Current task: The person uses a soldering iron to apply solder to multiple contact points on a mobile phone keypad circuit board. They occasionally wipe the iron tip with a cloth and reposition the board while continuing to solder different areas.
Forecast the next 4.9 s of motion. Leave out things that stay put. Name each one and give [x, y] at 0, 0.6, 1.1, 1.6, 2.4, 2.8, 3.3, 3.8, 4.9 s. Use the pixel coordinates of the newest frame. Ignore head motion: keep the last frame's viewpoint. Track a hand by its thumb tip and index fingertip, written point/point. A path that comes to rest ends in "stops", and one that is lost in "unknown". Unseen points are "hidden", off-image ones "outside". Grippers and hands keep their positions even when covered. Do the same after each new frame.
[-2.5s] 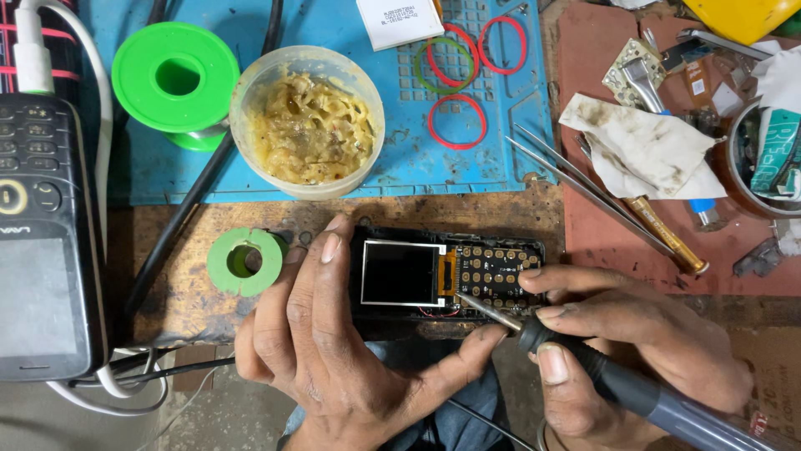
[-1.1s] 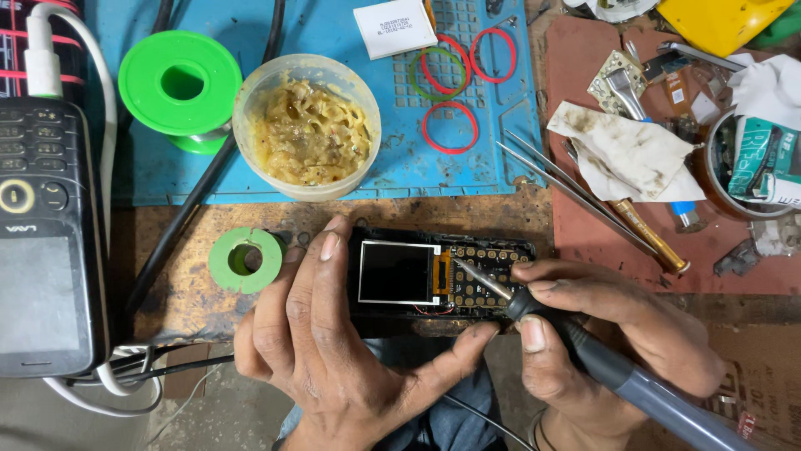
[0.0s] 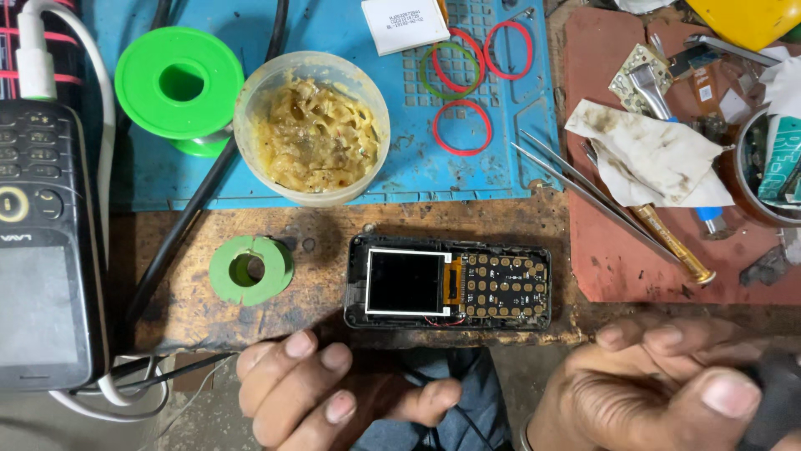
soldering iron: [776, 401] [728, 414] [662, 407] [661, 420] [684, 404] outside outside [590, 350] [523, 359]
stained white cloth: [651, 157] [651, 157] [651, 157] [651, 157] [651, 157] [651, 157] [687, 113] [500, 269] [482, 276]
left hand: [462, 400]/[339, 401] [417, 355]/[379, 366] [440, 398]/[365, 369] [443, 395]/[370, 370] [448, 388]/[368, 376] [464, 338]/[364, 311] [456, 333]/[386, 239] [451, 336]/[385, 233] [445, 328]/[371, 219]
right hand: [742, 386]/[674, 367] [713, 385]/[714, 371] [623, 380]/[676, 385] [622, 375]/[671, 384] [648, 409]/[695, 395] [708, 211]/[765, 223] [726, 194]/[795, 173] [511, 318]/[556, 319] [486, 355]/[475, 359]

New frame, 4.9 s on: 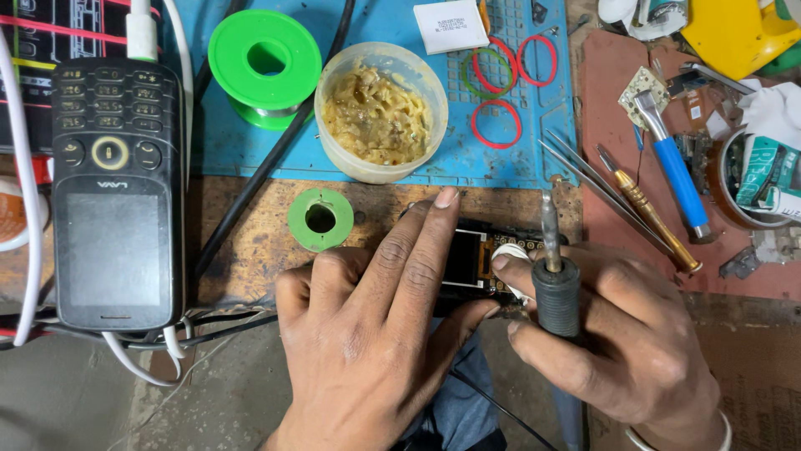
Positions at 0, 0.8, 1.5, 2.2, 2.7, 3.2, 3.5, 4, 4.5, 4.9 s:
soldering iron: [559, 323] [575, 334] [671, 289] [714, 282] [776, 342] [643, 335] [624, 340] stops
stained white cloth: [511, 263] [505, 277] [562, 269] [605, 290] [647, 203] [615, 204] stops
left hand: [488, 299]/[443, 193] [484, 304]/[441, 194] [486, 310]/[435, 193] [487, 306]/[430, 198] [485, 299]/[433, 195] [482, 304]/[452, 307] [454, 304]/[428, 320] [466, 301]/[435, 312] [475, 300]/[453, 307] [472, 297]/[448, 305]
right hand: [520, 326]/[522, 318] [523, 341]/[544, 333] [587, 273]/[662, 277] [583, 254]/[661, 264] [637, 245]/[723, 249] [603, 312]/[677, 284] [598, 334]/[625, 288] [572, 335]/[589, 292] [569, 331]/[585, 294] [562, 323]/[578, 295]

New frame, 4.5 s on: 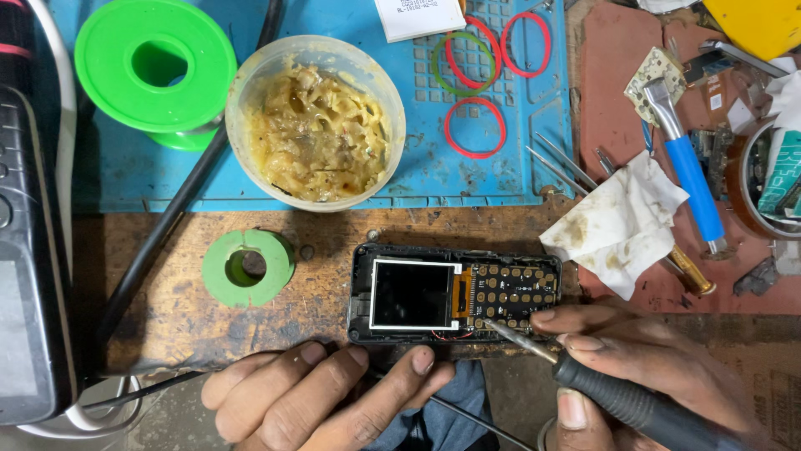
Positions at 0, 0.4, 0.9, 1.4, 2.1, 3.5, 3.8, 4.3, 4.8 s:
soldering iron: [632, 403] [627, 406] [629, 410] [630, 412] [632, 418] [640, 421] [640, 428] [637, 426] [639, 421]
left hand: [450, 344]/[420, 365] [447, 340]/[414, 363] [447, 344]/[414, 367] [447, 348]/[416, 368] [456, 353]/[422, 369] [450, 352]/[417, 367] [450, 346]/[437, 377] [469, 349]/[454, 354] [473, 366]/[446, 354]
right hand: [560, 376]/[581, 338] [553, 370]/[573, 343] [553, 374]/[574, 346] [552, 373]/[573, 346] [552, 373]/[574, 355] [555, 375]/[579, 349] [560, 379]/[583, 357] [550, 378]/[579, 363] [571, 384]/[598, 361]

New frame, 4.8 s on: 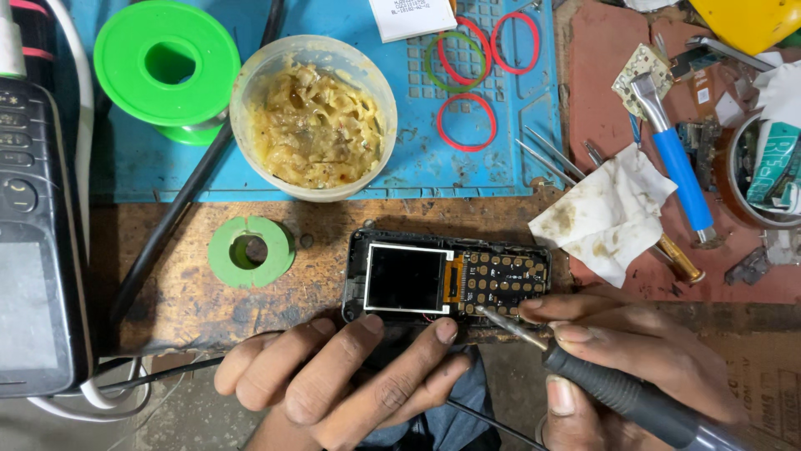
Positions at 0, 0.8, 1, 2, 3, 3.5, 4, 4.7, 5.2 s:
soldering iron: [619, 392] [601, 381] [593, 389] [584, 388] [584, 380] [588, 383] [594, 385] [586, 379] [577, 387]
left hand: [466, 347]/[439, 333] [470, 352]/[450, 342] [476, 359]/[453, 334] [450, 351]/[479, 343] [470, 363]/[458, 322] [470, 330]/[458, 307] [464, 320]/[440, 306] [469, 375]/[466, 341] [458, 362]/[465, 330]
right hand: [558, 361]/[582, 338] [573, 354]/[608, 307] [559, 372]/[605, 339] [546, 362]/[597, 335] [549, 368]/[584, 343] [553, 375]/[597, 344] [553, 373]/[598, 339] [551, 374]/[574, 336] [541, 380]/[568, 344]

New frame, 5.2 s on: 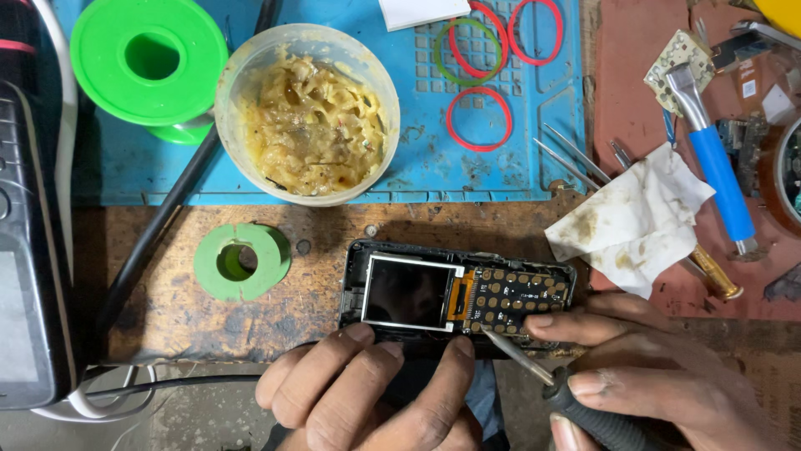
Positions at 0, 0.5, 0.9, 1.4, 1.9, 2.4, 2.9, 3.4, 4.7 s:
soldering iron: [595, 417] [599, 415] [599, 415] [599, 409] [606, 402] stops
left hand: [462, 387]/[471, 354] [457, 383]/[466, 358] [461, 387]/[468, 365] [461, 379]/[466, 351] [464, 382]/[465, 348] [460, 380]/[468, 352] [453, 373]/[463, 349] [460, 372]/[466, 348] [466, 368]/[469, 346]
right hand: [554, 403]/[587, 370] [559, 403]/[599, 370] [557, 400]/[598, 366] [562, 400]/[601, 364] [573, 400]/[603, 357] [589, 392]/[606, 354] [573, 376]/[607, 353] [572, 376]/[603, 349] [570, 374]/[602, 356]

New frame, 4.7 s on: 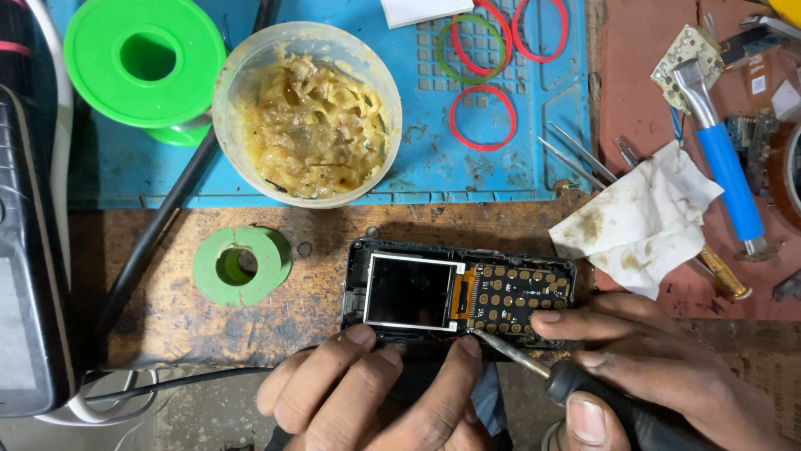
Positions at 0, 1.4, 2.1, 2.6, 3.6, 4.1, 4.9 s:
soldering iron: [611, 403] [610, 404] [613, 403] [613, 404] [616, 406] [616, 398] [701, 390]
left hand: [469, 374]/[471, 351] [471, 377]/[476, 352] [472, 374]/[476, 349] [473, 372]/[477, 352] [480, 392]/[472, 349] [449, 367]/[443, 385] [421, 379]/[398, 410]
right hand: [575, 378]/[608, 361] [580, 376]/[610, 355] [582, 385]/[611, 361] [585, 389]/[615, 363] [582, 381]/[614, 354] [600, 388]/[620, 344] [719, 295]/[660, 319]

